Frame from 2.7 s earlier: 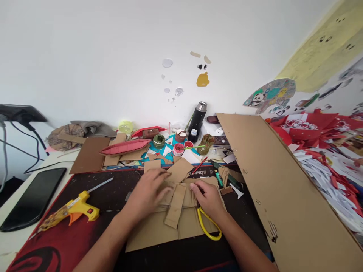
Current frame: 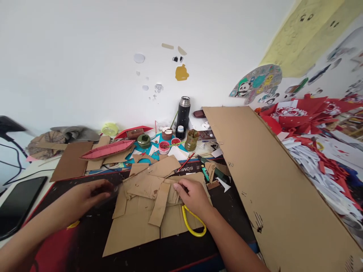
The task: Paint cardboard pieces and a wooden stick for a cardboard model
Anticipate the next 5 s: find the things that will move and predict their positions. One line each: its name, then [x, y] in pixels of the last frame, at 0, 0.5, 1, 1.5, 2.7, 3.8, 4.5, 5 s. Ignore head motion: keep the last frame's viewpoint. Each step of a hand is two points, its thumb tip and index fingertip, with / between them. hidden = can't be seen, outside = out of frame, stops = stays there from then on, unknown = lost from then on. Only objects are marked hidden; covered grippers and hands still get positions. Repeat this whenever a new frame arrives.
right hand: [174, 184]/[180, 195] [171, 187]/[175, 194] [168, 189]/[172, 194] [181, 175]/[184, 184] [205, 142]/[203, 142] [201, 152]/[202, 149] [204, 142]/[205, 141] unknown

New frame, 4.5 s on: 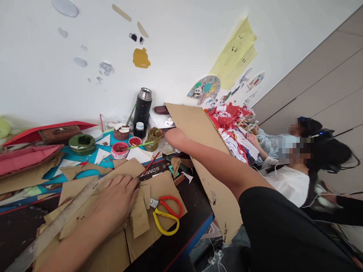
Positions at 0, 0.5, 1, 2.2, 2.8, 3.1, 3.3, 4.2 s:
small wooden stick: hidden hidden hidden [155, 163] [136, 171] [127, 173] [124, 174] [119, 174]
left hand: [135, 186]/[138, 187] [135, 187]/[138, 188] [135, 186]/[138, 187] [138, 182]/[137, 186] [129, 175]/[125, 185] [122, 180]/[116, 193] [120, 180]/[113, 195] [116, 179]/[107, 197]

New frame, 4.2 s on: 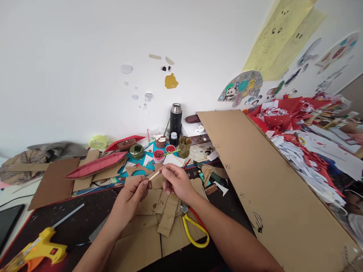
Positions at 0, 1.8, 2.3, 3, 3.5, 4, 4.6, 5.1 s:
small wooden stick: [155, 175] [157, 189] [157, 183] [157, 179] [153, 179] [157, 196] [99, 169] [76, 170]
right hand: [160, 169]/[159, 174] [156, 185]/[158, 191] [159, 178]/[157, 182] [160, 177]/[161, 179] [151, 174]/[153, 176] [148, 189]/[157, 191] [153, 184]/[157, 191] [152, 189]/[156, 195]

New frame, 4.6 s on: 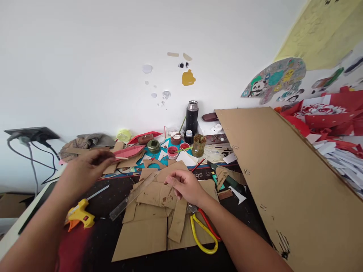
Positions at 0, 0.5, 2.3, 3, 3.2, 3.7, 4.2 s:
small wooden stick: [120, 158] [105, 157] [106, 156] [163, 173] [163, 176] [165, 175] [161, 177]
left hand: [113, 157]/[112, 156] [101, 153]/[100, 156] [103, 153]/[102, 156] [161, 173]/[157, 173] [161, 177]/[160, 174] [159, 179]/[161, 174] [156, 177]/[157, 173]
right hand: [162, 178]/[167, 185] [162, 182]/[166, 189] [162, 185]/[165, 191] [165, 175]/[166, 180] [165, 176]/[167, 182] [164, 178]/[168, 183] [163, 180]/[165, 183]

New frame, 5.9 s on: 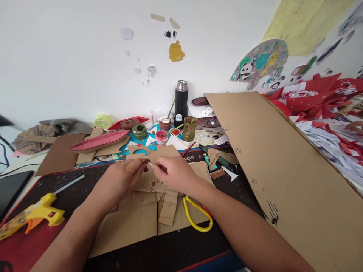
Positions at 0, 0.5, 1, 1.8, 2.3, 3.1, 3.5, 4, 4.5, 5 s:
small wooden stick: [150, 164] [150, 165] [148, 162] [146, 161] [149, 161] [148, 161] [148, 163] [147, 160] [148, 162] [148, 178]
left hand: [144, 165]/[150, 163] [144, 167]/[147, 162] [144, 165]/[146, 165] [139, 160]/[142, 160] [144, 162]/[147, 159] [144, 163]/[147, 162] [144, 164]/[148, 164] [144, 163]/[147, 163] [146, 161]/[150, 161] [150, 164]/[146, 172]
right hand: [150, 166]/[159, 176] [150, 168]/[159, 175] [150, 166]/[156, 174] [149, 163]/[157, 174] [149, 162]/[155, 175] [146, 166]/[156, 176] [149, 165]/[159, 176] [148, 163]/[153, 176] [147, 163]/[153, 175] [137, 170]/[150, 175]

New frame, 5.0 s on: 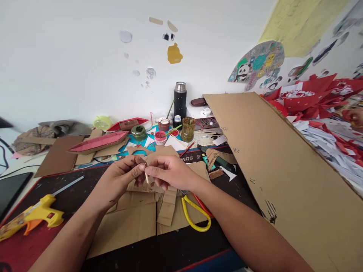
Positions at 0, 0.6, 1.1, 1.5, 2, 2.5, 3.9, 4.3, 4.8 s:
small wooden stick: [147, 178] [149, 160] [149, 167] [149, 163] [149, 163] [147, 165] [147, 163] [147, 165] [146, 166]
left hand: [148, 164]/[145, 172] [149, 168]/[146, 179] [149, 168]/[143, 178] [145, 165]/[150, 163] [143, 165]/[147, 163] [144, 165]/[146, 165] unknown
right hand: [136, 170]/[149, 175] [144, 164]/[150, 169] [146, 162]/[149, 165] [149, 163]/[149, 168] [149, 166]/[152, 172] [148, 165]/[153, 175] [146, 162]/[152, 172] [145, 163]/[151, 175] [144, 170]/[151, 179]

